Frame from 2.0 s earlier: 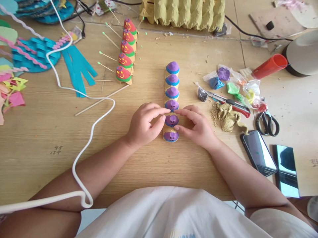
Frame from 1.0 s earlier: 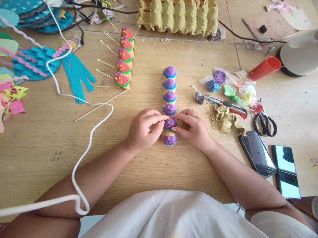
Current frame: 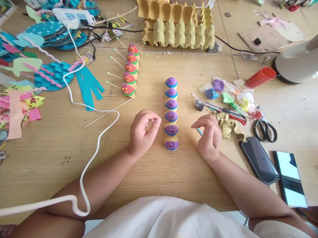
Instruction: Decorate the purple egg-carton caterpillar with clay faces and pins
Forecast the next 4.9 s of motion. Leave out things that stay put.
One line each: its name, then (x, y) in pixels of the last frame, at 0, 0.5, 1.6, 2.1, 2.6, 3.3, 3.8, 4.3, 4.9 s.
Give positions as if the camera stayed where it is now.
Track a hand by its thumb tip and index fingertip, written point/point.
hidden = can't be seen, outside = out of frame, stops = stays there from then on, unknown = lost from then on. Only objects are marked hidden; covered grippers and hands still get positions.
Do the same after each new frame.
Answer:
small clear bag of black clay: (199, 104) (199, 104) (199, 104) (199, 104) (193, 114) (185, 130) (181, 131) (180, 131) (180, 134)
left hand: (158, 118)/(161, 120) (159, 119)/(163, 114) (163, 123)/(167, 116) (162, 122)/(166, 115) (161, 114)/(164, 108) (174, 130)/(177, 127) (174, 132)/(176, 130) (175, 132)/(177, 131) (176, 134)/(175, 135)
right hand: (211, 125)/(191, 130) (205, 132)/(187, 132) (194, 132)/(182, 133) (196, 115)/(197, 107) (201, 101)/(199, 99) (197, 123)/(179, 120) (190, 134)/(178, 126) (187, 136)/(177, 128) (184, 141)/(173, 130)

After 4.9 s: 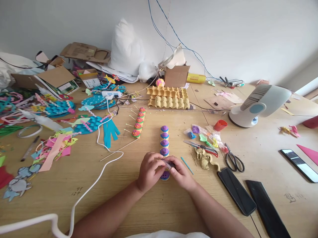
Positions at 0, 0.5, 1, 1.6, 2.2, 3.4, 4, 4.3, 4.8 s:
small clear bag of black clay: (169, 165) (169, 166) (170, 167) (171, 165) (170, 161) (170, 170) stops
left hand: (165, 164)/(165, 165) (163, 165)/(167, 166) (168, 167)/(166, 169) (164, 167)/(169, 170) (162, 163)/(167, 161) (166, 171)/(168, 171) (165, 171)/(166, 173) (165, 172)/(168, 169) (164, 171)/(167, 172)
right hand: (170, 168)/(164, 161) (166, 173)/(171, 167) (165, 175)/(170, 173) (171, 168)/(169, 170) (167, 169)/(170, 155) (169, 168)/(170, 167) (169, 171)/(171, 169) stops

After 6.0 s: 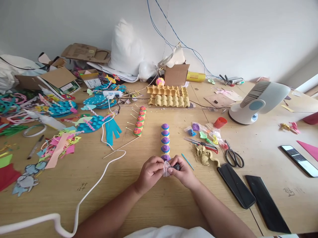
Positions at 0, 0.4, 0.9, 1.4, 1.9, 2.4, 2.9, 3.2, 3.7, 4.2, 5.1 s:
small clear bag of black clay: (172, 168) (172, 168) (171, 167) (171, 168) (171, 169) (172, 169) (172, 160) (169, 166) (168, 168) stops
left hand: (165, 167)/(168, 168) (165, 167)/(168, 167) (165, 168)/(168, 168) (164, 168)/(165, 169) (164, 167)/(166, 170) (165, 167)/(167, 168) (162, 166)/(164, 160) (166, 171)/(162, 169) (165, 172)/(159, 175) (163, 177)/(166, 166) (164, 169)/(165, 164)
right hand: (168, 169)/(172, 167) (169, 169)/(172, 168) (168, 168)/(170, 165) (168, 168)/(166, 167) (167, 169)/(168, 170) (169, 166)/(170, 170) (174, 159)/(171, 158) (169, 167)/(166, 165) (169, 169)/(166, 166) (171, 164)/(169, 166) (171, 168)/(166, 162)

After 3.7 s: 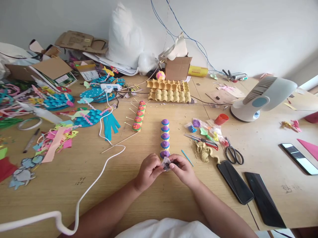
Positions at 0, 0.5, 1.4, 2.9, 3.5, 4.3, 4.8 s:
small clear bag of black clay: (168, 164) (168, 163) (168, 165) (170, 164) (170, 166) (176, 159) (189, 143)
left hand: (165, 168)/(159, 171) (162, 173)/(166, 162) (164, 166)/(165, 161) (166, 171)/(168, 160) (167, 177)/(170, 163) (161, 166)/(165, 156) (161, 157)/(162, 157)
right hand: (169, 165)/(166, 162) (171, 160)/(169, 162) (171, 164)/(166, 158) (175, 160)/(169, 156) (172, 161)/(167, 159) (177, 153)/(175, 157) (188, 144)/(187, 138)

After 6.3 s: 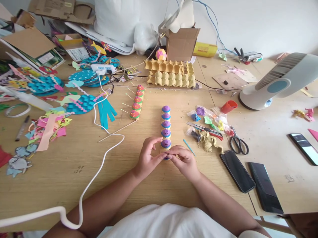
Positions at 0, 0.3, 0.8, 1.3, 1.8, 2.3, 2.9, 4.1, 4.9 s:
tiny piece of black clay: (167, 153) (173, 149) (166, 153) (165, 153) (164, 153) (171, 150) hidden (166, 154) (176, 147)
left hand: (165, 153)/(162, 139) (165, 164)/(162, 145) (167, 155)/(166, 149) (167, 156)/(165, 148) (167, 154)/(164, 145) (165, 156)/(167, 147) (167, 155)/(169, 151) (166, 155)/(164, 158) (159, 147)/(163, 145)
right hand: (168, 155)/(166, 154) (173, 150)/(172, 150) (168, 155)/(162, 155) (173, 160)/(160, 155) (174, 161)/(162, 153) (171, 152)/(166, 148) (169, 154)/(167, 163) (165, 160)/(162, 156) (173, 145)/(173, 150)

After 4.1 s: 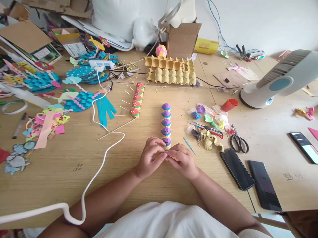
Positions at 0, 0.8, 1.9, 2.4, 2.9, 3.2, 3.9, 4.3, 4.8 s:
tiny piece of black clay: (166, 152) (176, 145) (170, 150) (168, 150) (170, 149) (176, 147) (170, 151) (169, 152) hidden
left hand: (166, 153)/(165, 156) (159, 145)/(163, 143) (168, 152)/(168, 148) (166, 150)/(167, 151) (162, 149)/(167, 148) (162, 146)/(166, 146) (170, 154)/(170, 150) (170, 153)/(170, 151) (170, 154)/(169, 153)
right hand: (165, 158)/(163, 154) (174, 143)/(173, 148) (170, 149)/(168, 155) (167, 157)/(165, 146) (171, 149)/(169, 150) (176, 144)/(177, 153) (169, 152)/(169, 159) stops

